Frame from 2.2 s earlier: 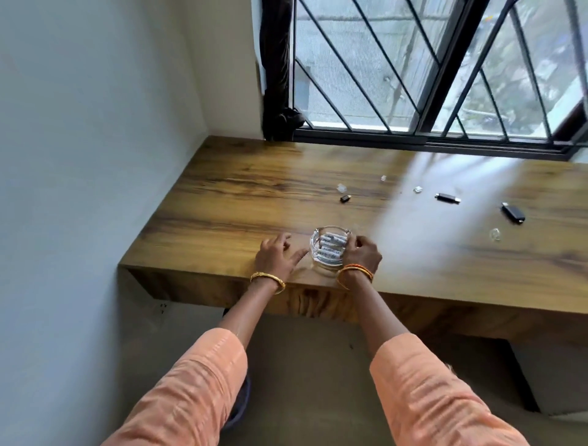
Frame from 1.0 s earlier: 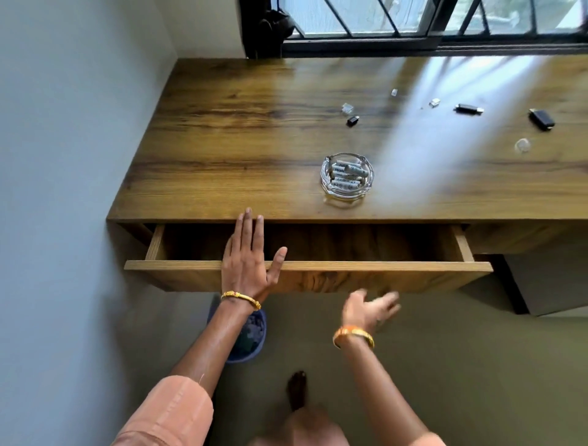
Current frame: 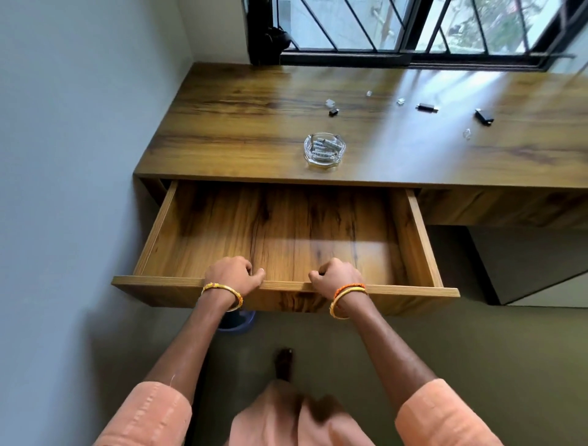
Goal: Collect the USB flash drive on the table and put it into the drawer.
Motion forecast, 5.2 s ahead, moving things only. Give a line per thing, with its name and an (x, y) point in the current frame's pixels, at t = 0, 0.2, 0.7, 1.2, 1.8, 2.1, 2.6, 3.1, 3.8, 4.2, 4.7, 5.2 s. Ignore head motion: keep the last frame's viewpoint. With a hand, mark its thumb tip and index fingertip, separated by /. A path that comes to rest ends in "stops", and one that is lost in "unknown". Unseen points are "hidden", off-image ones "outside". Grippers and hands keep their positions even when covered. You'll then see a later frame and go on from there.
glass bowl of batteries: (324, 149) (324, 149) (324, 154) (348, 173) (377, 261) (383, 268) stops
wooden desk drawer: (288, 244) (265, 264) stops
slim black USB flash drive: (427, 109) (427, 109) (427, 109) (427, 109) (427, 109) (427, 109) (427, 109) (427, 109) (422, 108) (389, 108) (368, 104) (375, 95)
clear plastic USB cap: (401, 101) (401, 101) (401, 101) (401, 101) (401, 101) (401, 101) (401, 101) (401, 101) (401, 101) (401, 101) (398, 104) (399, 82)
left hand: (263, 268)/(247, 286) (278, 217)/(275, 226) (314, 144)/(309, 149) (335, 170)/(330, 166) (368, 260)/(353, 260) (371, 269)/(361, 272) (364, 271)/(360, 267) (382, 226)/(381, 226) (389, 116)/(387, 117) (389, 104)/(389, 106) (366, 101)/(364, 102) (371, 98)/(374, 94)
right hand: (312, 270)/(317, 283) (340, 195)/(333, 203) (338, 143)/(342, 153) (364, 164)/(367, 168) (384, 246)/(381, 239) (389, 249)/(383, 244) (386, 247)/(382, 243) (388, 222)/(387, 221) (425, 110)/(425, 107) (386, 115)/(384, 110) (403, 102)/(397, 103) (404, 90)/(400, 87)

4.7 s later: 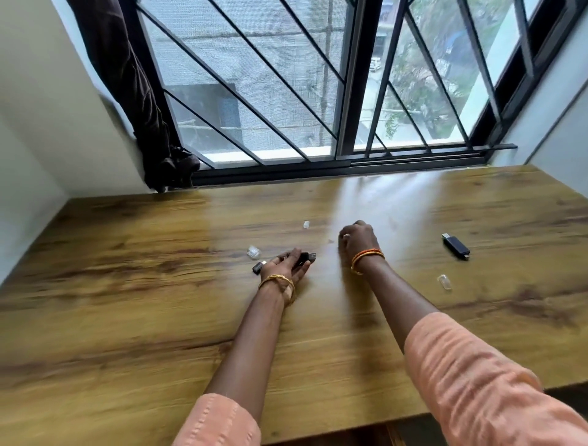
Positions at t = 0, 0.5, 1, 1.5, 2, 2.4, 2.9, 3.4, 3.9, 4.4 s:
slim black USB flash drive: (304, 257) (306, 287) (330, 427) outside outside outside (249, 334) (223, 266) (234, 292) (260, 422)
clear plastic USB cap: (345, 237) (339, 278) outside outside outside outside hidden hidden hidden hidden
tiny clear plastic cap: (306, 224) (306, 224) (306, 224) (306, 224) (306, 224) (306, 224) (306, 224) (302, 225) (281, 257) (280, 403)
left hand: (301, 251)/(298, 255) (300, 288)/(304, 283) (332, 422)/(322, 409) outside outside (291, 439)/(287, 430) (258, 336)/(258, 324) (224, 271)/(219, 270) (230, 301)/(228, 296) (257, 428)/(255, 418)
right hand: (352, 234)/(345, 233) (350, 292)/(343, 275) outside/(377, 423) outside outside outside/(307, 443) (285, 355)/(289, 354) (297, 228)/(304, 220) (291, 257)/(287, 250) (292, 408)/(284, 401)

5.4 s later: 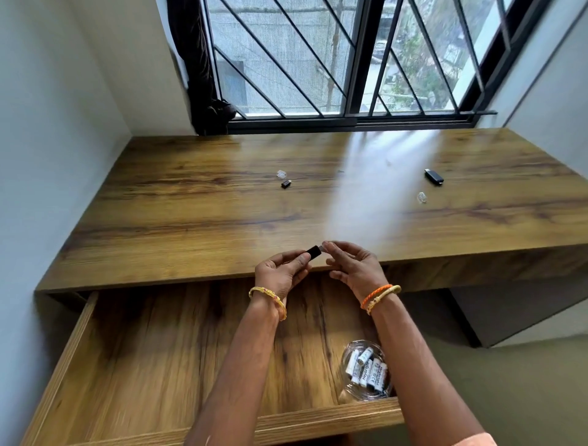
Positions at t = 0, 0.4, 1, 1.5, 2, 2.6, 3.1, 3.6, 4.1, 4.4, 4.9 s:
slim black USB flash drive: (311, 253) (314, 257) (309, 261) (305, 279) (302, 277) (308, 320) (324, 372) (322, 384) stops
clear plastic USB cap: hidden hidden hidden hidden hidden (310, 335) (330, 387) (324, 402) stops
tiny clear plastic cap: (322, 247) (322, 251) (317, 258) hidden hidden hidden hidden hidden (320, 370) stops
left hand: (309, 257)/(307, 252) (312, 261)/(308, 256) (306, 264)/(303, 259) (299, 282)/(298, 276) (296, 283)/(296, 278) (310, 323)/(307, 318) (277, 359)/(276, 355) (267, 352)/(268, 352) (278, 334)/(277, 340) (308, 284)/(304, 298) (374, 209)/(377, 211)
right hand: (327, 247)/(325, 243) (325, 252)/(322, 246) (319, 260)/(317, 253) (312, 281)/(310, 275) (308, 280)/(305, 274) (308, 304)/(302, 304) (316, 360)/(312, 354) (316, 368)/(316, 359) (317, 327)/(316, 329) (332, 275)/(339, 291) (442, 183)/(441, 188)

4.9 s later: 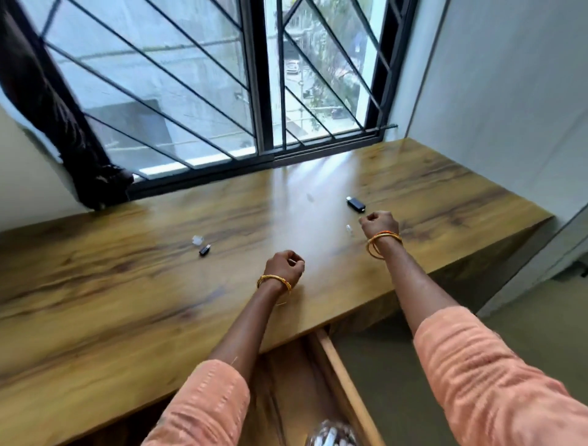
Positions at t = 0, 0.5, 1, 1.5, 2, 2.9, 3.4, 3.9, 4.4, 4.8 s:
wide black USB flash drive: (356, 204) (353, 201) (361, 202) (300, 324) (220, 373) (191, 429) (179, 417) (185, 402) (200, 397) (195, 395)
wide clear plastic cap: (349, 229) (335, 255) (314, 291) (285, 344) (224, 402) (220, 397) (221, 408) (208, 415) (219, 409) (213, 407)
left hand: (301, 264)/(304, 265) (354, 225)/(342, 225) (341, 224)/(341, 227) (295, 317)/(300, 322) (220, 368)/(231, 371) (193, 424)/(195, 418) (180, 416)/(188, 414) (191, 410)/(182, 404) (204, 404)/(190, 396) (200, 401)/(186, 388)
right hand: (361, 219)/(363, 222) (350, 200)/(355, 201) (355, 194)/(357, 199) (304, 317)/(299, 316) (231, 393)/(231, 389) (227, 398)/(213, 385) (224, 410)/(213, 395) (216, 425)/(208, 400) (223, 421)/(218, 393) (216, 420)/(213, 398)

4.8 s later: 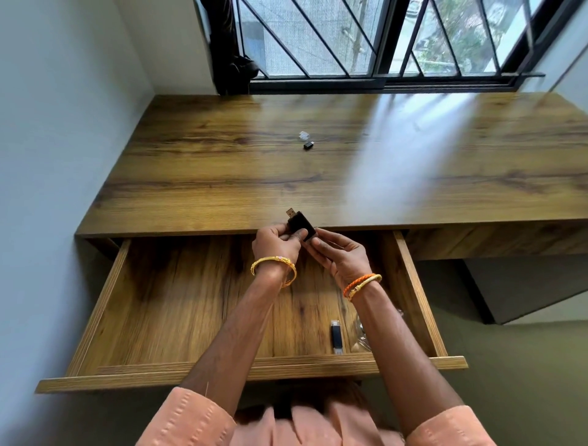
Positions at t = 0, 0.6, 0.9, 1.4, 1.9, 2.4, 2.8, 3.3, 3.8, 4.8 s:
wide black USB flash drive: (300, 225) (295, 222) (286, 209) (273, 166) (274, 157) (278, 173) (268, 215) (262, 235) (261, 245) (252, 249)
wide clear plastic cap: (312, 236) (308, 231) (299, 220) hidden hidden hidden hidden hidden hidden hidden
wide clear plastic cap: (304, 136) (304, 136) (304, 136) (304, 136) (300, 151) (294, 173) (289, 208) (280, 227) (281, 239) (273, 242)
left hand: (304, 229)/(292, 221) (300, 225)/(294, 223) (292, 221)/(292, 217) (272, 186)/(268, 180) (270, 177)/(268, 172) (272, 192)/(273, 186) (264, 228)/(267, 222) (260, 241)/(261, 231) (259, 247)/(263, 242) (254, 251)/(257, 247)
right hand: (313, 245)/(312, 232) (311, 234)/(309, 227) (300, 226)/(304, 223) (315, 131)/(313, 129) (302, 133)/(306, 131) (299, 176)/(292, 170) (296, 209)/(288, 201) (284, 228)/(278, 219) (285, 240)/(279, 232) (279, 242)/(278, 235)

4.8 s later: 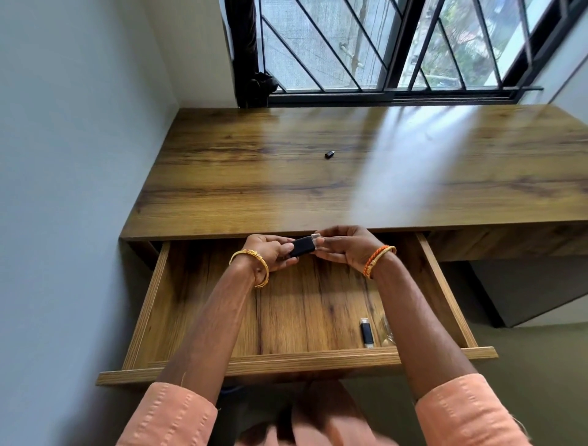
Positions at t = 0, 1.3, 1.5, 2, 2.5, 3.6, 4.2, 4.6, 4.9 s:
wide black USB flash drive: (302, 246) (342, 323) (345, 333) (345, 334) (345, 322) (345, 322) hidden hidden hidden
tiny black USB adapter: (329, 154) (329, 154) (329, 154) (329, 154) (329, 154) (323, 235) (317, 338) (322, 344) (323, 343)
wide clear plastic cap: (317, 241) (344, 308) (344, 318) (341, 319) (343, 308) (343, 308) hidden hidden hidden
left hand: (295, 250)/(298, 246) (296, 308)/(296, 309) (308, 328)/(305, 332) (310, 357)/(316, 352) (298, 207)/(300, 209) (286, 228)/(284, 221) (294, 342)/(290, 346) (287, 334)/(284, 337) (286, 328)/(282, 333)
right hand: (318, 242)/(314, 236) (346, 312)/(338, 305) (348, 320)/(338, 317) (348, 320)/(334, 311) (338, 173)/(333, 173) (324, 241)/(322, 231) (317, 339)/(318, 332) (325, 337)/(323, 334) (323, 336)/(322, 328)

